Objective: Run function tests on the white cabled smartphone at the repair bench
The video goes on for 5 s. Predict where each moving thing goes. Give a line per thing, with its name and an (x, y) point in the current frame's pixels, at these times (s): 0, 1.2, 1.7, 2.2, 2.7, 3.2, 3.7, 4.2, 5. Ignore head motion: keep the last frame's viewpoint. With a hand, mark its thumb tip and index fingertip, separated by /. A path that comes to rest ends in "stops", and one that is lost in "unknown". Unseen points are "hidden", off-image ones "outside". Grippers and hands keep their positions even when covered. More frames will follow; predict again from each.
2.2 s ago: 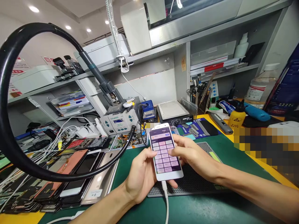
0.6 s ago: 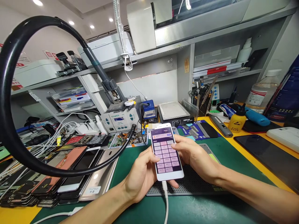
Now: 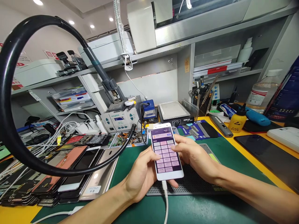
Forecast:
left hand: (162, 154)/(172, 146) (161, 154)/(172, 146) (160, 154)/(172, 145) (159, 156)/(172, 146) (159, 156)/(172, 147) (161, 155)/(168, 148) (159, 159)/(162, 145) (162, 156)/(172, 150) (159, 156)/(174, 147)

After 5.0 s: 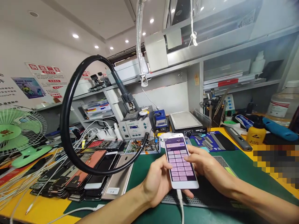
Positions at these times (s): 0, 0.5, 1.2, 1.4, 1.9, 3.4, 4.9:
right hand: (182, 156)/(176, 156) (181, 155)/(174, 154) (181, 156)/(171, 150) (181, 156)/(171, 150) (180, 157)/(169, 150) (184, 155)/(168, 152) (186, 149)/(175, 152)

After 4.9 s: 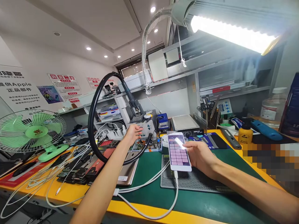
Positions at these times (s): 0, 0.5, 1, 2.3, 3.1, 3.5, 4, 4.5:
right hand: (181, 144)/(173, 147) (181, 145)/(172, 147) (180, 145)/(173, 150) (181, 144)/(171, 145) (181, 145)/(172, 146) (181, 145)/(172, 146) (182, 144)/(171, 147) (184, 144)/(175, 141)

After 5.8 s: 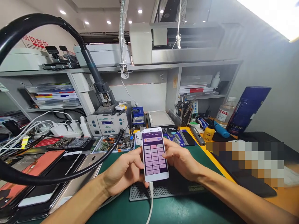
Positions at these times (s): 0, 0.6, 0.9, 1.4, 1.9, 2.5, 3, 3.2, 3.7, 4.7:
white smartphone: (155, 154) (154, 154) (154, 154) (154, 154) (154, 155) (159, 164) stops
white charging cable: (152, 200) (151, 201) (151, 201) (151, 201) (151, 203) (154, 217) stops
left hand: (145, 167)/(157, 153) (143, 163)/(157, 151) (146, 164)/(155, 154) (147, 167)/(155, 153) (147, 168)/(157, 151) (146, 173)/(163, 162) (145, 175)/(161, 163) (145, 174)/(161, 162) (145, 174)/(164, 159) (146, 172)/(162, 157)
right hand: (163, 157)/(152, 145) (159, 154)/(151, 147) (161, 156)/(150, 147) (163, 160)/(149, 146) (155, 160)/(148, 149) (161, 115)/(145, 122) (146, 116)/(131, 123) (145, 115)/(130, 124) (146, 115)/(144, 120) (146, 139)/(159, 146)

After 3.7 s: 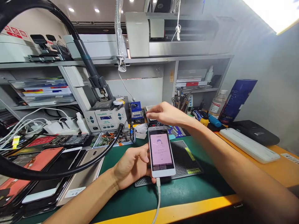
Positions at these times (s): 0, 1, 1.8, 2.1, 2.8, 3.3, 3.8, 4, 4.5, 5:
white smartphone: (161, 151) (160, 151) (152, 150) stops
white charging cable: (159, 197) (158, 196) (146, 197) stops
left hand: (149, 161)/(165, 148) (150, 159)/(163, 146) (143, 135)/(165, 142) stops
right hand: (147, 108)/(145, 112) (148, 130)/(160, 136) (143, 128)/(164, 129) (145, 128)/(167, 128) (159, 134)/(169, 132) (163, 130)/(173, 132) (146, 131)/(168, 130) (148, 132)/(167, 133) (154, 139)/(166, 134) (162, 143)/(168, 135)

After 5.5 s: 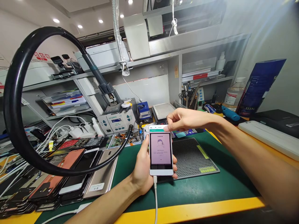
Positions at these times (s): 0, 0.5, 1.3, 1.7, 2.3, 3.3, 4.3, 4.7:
white smartphone: (161, 150) (161, 150) (163, 151) (163, 151) (162, 152) (151, 147) (149, 144) (153, 145)
white charging cable: (156, 196) (156, 196) (156, 199) (156, 200) (156, 200) (148, 201) (151, 195) (150, 195)
left hand: (150, 135)/(174, 145) (152, 136)/(175, 147) (152, 138)/(177, 151) (152, 137)/(177, 148) (152, 137)/(176, 151) (138, 132)/(164, 147) (138, 130)/(160, 136) (142, 132)/(165, 140)
right hand: (164, 130)/(177, 129) (161, 97)/(149, 112) (167, 85)/(139, 112) (167, 82)/(136, 108) (145, 121)/(150, 126) (135, 123)/(140, 128) (124, 113)/(136, 119) (132, 100)/(147, 111)

